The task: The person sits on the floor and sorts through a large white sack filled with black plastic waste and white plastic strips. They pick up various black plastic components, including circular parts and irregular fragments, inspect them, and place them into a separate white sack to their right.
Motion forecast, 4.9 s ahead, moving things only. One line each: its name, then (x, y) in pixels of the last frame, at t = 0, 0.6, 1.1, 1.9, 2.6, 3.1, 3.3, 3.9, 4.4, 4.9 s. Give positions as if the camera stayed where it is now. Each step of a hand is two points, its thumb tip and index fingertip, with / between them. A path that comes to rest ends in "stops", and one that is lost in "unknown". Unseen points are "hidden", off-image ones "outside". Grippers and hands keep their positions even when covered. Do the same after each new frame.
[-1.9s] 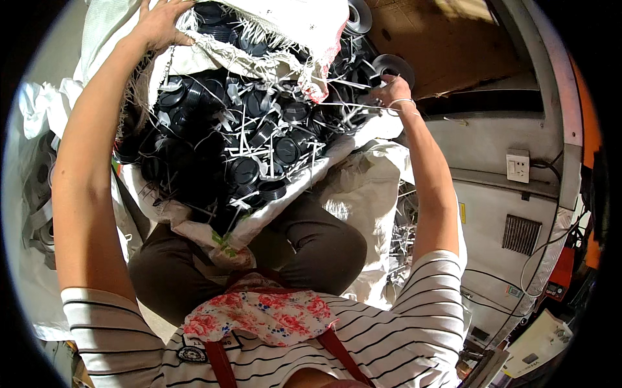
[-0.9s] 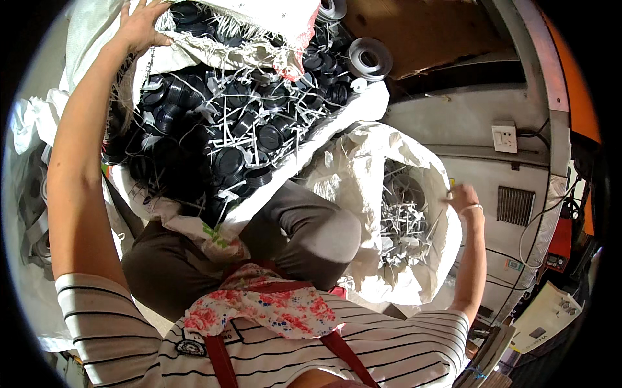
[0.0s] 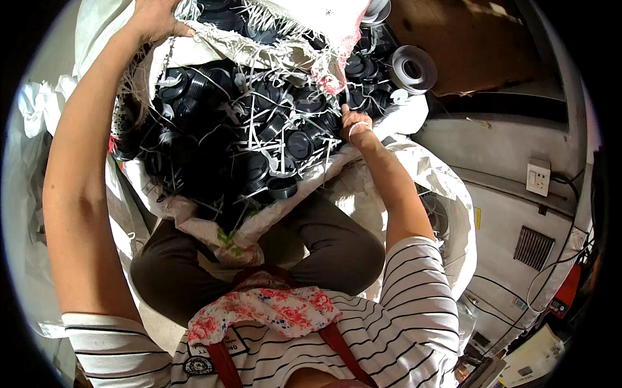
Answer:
grey round plastic lid: (413, 69) (413, 69) (413, 69) (413, 69) (397, 132) (212, 177) (194, 165) (191, 180) (203, 200) (154, 264)
grey round plastic lid: (376, 9) (376, 9) (376, 9) (364, 55) (341, 110) (274, 114) stops
grey round plastic lid: hidden hidden (369, 5) (369, 5) (386, 65) (354, 152) (346, 150) stops
black screw cap: hidden hidden hidden hidden hidden hidden hidden hidden (233, 199) (190, 204)
frayed white woven sack: (282, 12) (271, 10) outside outside outside outside outside stops
bunch of pale plastic strips: (347, 102) (382, 91) (459, 231) hidden hidden hidden hidden hidden hidden hidden
left hand: (188, 35)/outside (189, 38)/outside (183, 38)/outside (179, 47)/(183, 3) (188, 50)/(195, 4) (192, 65)/(196, 26) (166, 146)/(154, 122) (165, 178)/(166, 167) (184, 184)/(188, 177) (149, 226)/(167, 206)
right hand: (346, 121)/(345, 108) (371, 115)/(376, 107) (458, 241)/(461, 228) (379, 46)/(382, 26) (366, 101)/(371, 96) (250, 152)/(256, 138) (231, 153)/(241, 150) (266, 179)/(270, 166) (244, 214)/(252, 197) (202, 236)/(205, 208)

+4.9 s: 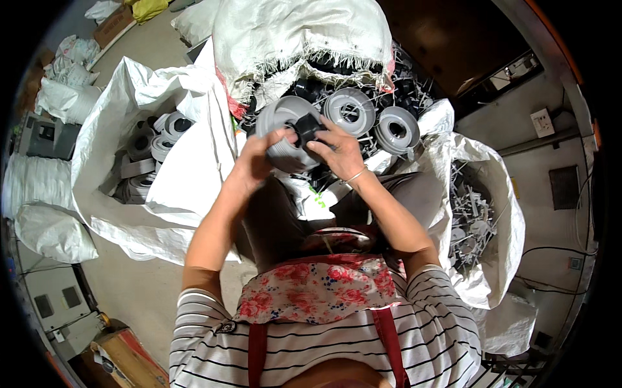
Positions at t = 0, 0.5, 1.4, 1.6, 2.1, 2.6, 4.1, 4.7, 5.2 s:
grey round plastic lid: (290, 133) (297, 150) (301, 149) (289, 148) (173, 121) stops
grey round plastic lid: (349, 113) (349, 113) (349, 113) (349, 113) (345, 120) (264, 131) (286, 151) (145, 131) (147, 160)
grey round plastic lid: (397, 129) (397, 129) (397, 129) (397, 129) (397, 129) (397, 129) (397, 129) (399, 129) (292, 138)
black screw cap: (307, 127) (308, 151) hidden hidden hidden hidden hidden hidden hidden
black screw cap: hidden hidden hidden hidden hidden (309, 92) (296, 157) (214, 157) (146, 161)
left hand: (281, 130)/(289, 130) (292, 150)/(297, 146) (306, 197)/(305, 162) (285, 204)/(288, 160) (224, 159)/(218, 140) (272, 129)/(269, 125) (303, 174)/(297, 152) (185, 140)/(136, 138) (289, 133)/(298, 137)
right hand: (312, 149)/(315, 133) (308, 167)/(312, 134) (318, 131)/(298, 136) (302, 139)/(285, 143) (334, 141)/(333, 140) (317, 89)/(330, 90) (300, 153)/(303, 173) (363, 132)/(373, 128) (311, 163)/(308, 160)

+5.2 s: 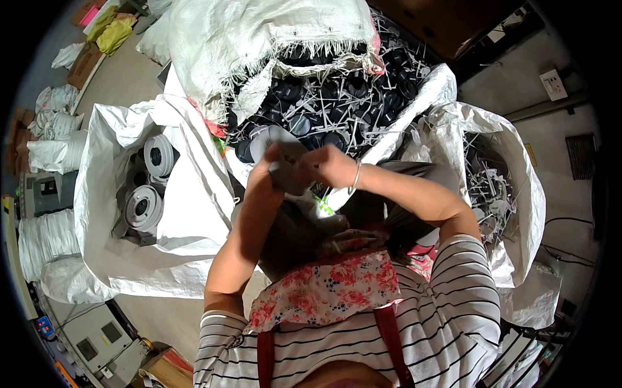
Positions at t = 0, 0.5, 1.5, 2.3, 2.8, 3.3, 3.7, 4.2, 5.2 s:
grey round plastic lid: (279, 155) (274, 150) (307, 196) (290, 168) (285, 166) (130, 190) (151, 160) stops
black screw cap: hidden (317, 118) (303, 184) (303, 165) (299, 168) (126, 198) (135, 181) (148, 160) (148, 160)
bunch of pale plastic strips: hidden hidden hidden hidden hidden (361, 115) (361, 115) (366, 112) (490, 160)
left hand: (275, 147)/(287, 148) (277, 147)/(280, 145) (290, 185)/(300, 181) (305, 211)/(305, 192) (300, 214)/(298, 197) (159, 204)/(119, 210) (286, 161)/(271, 139) (298, 163)/(292, 146) (310, 164)/(301, 151)
right hand: (305, 176)/(301, 174) (325, 125)/(323, 115) (325, 209)/(301, 195) (299, 188)/(308, 187) (306, 190)/(304, 182) (347, 132)/(378, 115) (352, 132)/(379, 105) (364, 115)/(373, 115) (492, 163)/(506, 143)

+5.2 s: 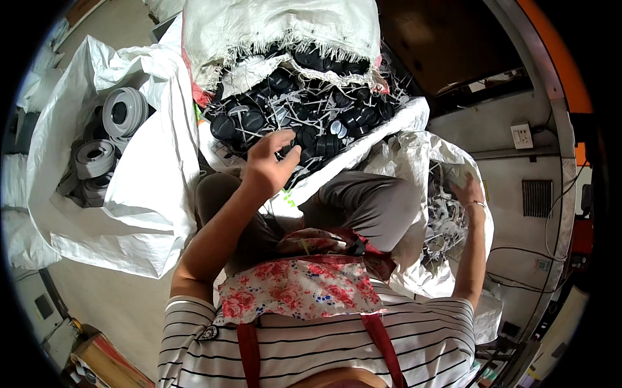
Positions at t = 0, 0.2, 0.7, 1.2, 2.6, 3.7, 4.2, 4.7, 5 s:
frayed white woven sack: (282, 24) (282, 24) (282, 24) (282, 24) (282, 24) (303, 19) (311, 19) stops
bunch of pale plastic strips: hidden hidden (354, 99) (339, 108) (457, 212) hidden hidden hidden hidden
left hand: (298, 150)/(293, 135) (303, 153)/(300, 138) (307, 159)/(303, 145) (313, 162)/(309, 148) (314, 118)/(310, 120) (259, 13)/(263, 16) (264, 10)/(270, 11) (273, 12)/(277, 14) (272, 15)/(277, 15)
right hand: (452, 190)/(467, 175) (369, 132)/(374, 129) (339, 104)/(345, 104) (330, 116)/(346, 110) (472, 194)/(484, 186) (339, 112)/(352, 96) (331, 77)/(339, 74) (329, 80)/(335, 78) (329, 80)/(334, 79)

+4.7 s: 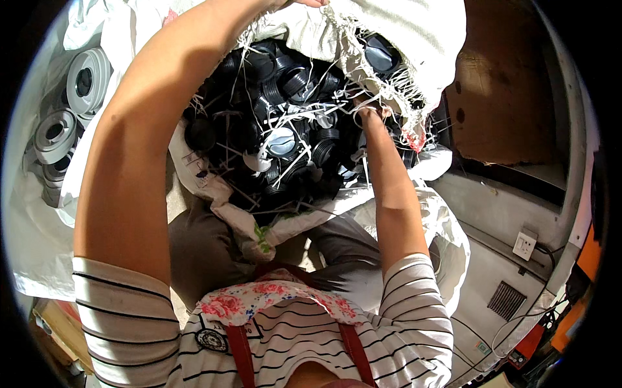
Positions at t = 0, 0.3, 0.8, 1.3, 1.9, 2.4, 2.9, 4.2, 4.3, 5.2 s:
frayed white woven sack: (374, 17) (371, 15) (372, 13) (362, 6) (328, 2) (255, 49) stops
bunch of grey plastic sprues: (348, 99) (349, 102) (358, 108) (342, 123) (350, 193) (433, 289) hidden hidden hidden hidden
grey plastic sprues with disc: hidden hidden hidden hidden hidden (290, 190) (270, 150) (389, 176) (401, 202) (432, 270)
left hand: outside outside outside outside (257, 49)/(262, 55) (322, 284)/(331, 264) (303, 247)/(305, 239) (298, 243)/(301, 235) (296, 243)/(300, 233) (283, 251)/(287, 245)
right hand: (356, 91)/(363, 89) (356, 91)/(362, 91) (356, 101)/(359, 102) (328, 140)/(326, 138) (358, 215)/(346, 198) (448, 282)/(455, 278) (312, 141)/(305, 127) (380, 132)/(381, 134) (388, 136)/(386, 138) (438, 246)/(452, 232)

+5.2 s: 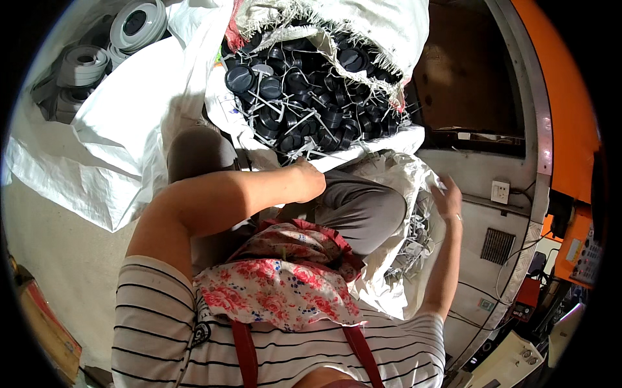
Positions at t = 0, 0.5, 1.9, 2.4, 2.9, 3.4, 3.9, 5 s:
bunch of grey plastic sprues: hidden (313, 113) (313, 127) (319, 119) (307, 138) (299, 149) (309, 142) (468, 206)
left hand: (303, 192)/(305, 189) (313, 189)/(312, 184) (302, 208)/(300, 205) (304, 206)/(302, 205) (303, 210)/(301, 208) (302, 209)/(300, 205) (298, 208)/(298, 204) (300, 200)/(301, 194)
right hand: (431, 190)/(440, 180) (316, 113)/(319, 114) (315, 144)/(320, 140) (328, 133)/(332, 131) (316, 155)/(325, 153) (288, 161)/(316, 141) (314, 161)/(322, 133) (452, 207)/(460, 200)

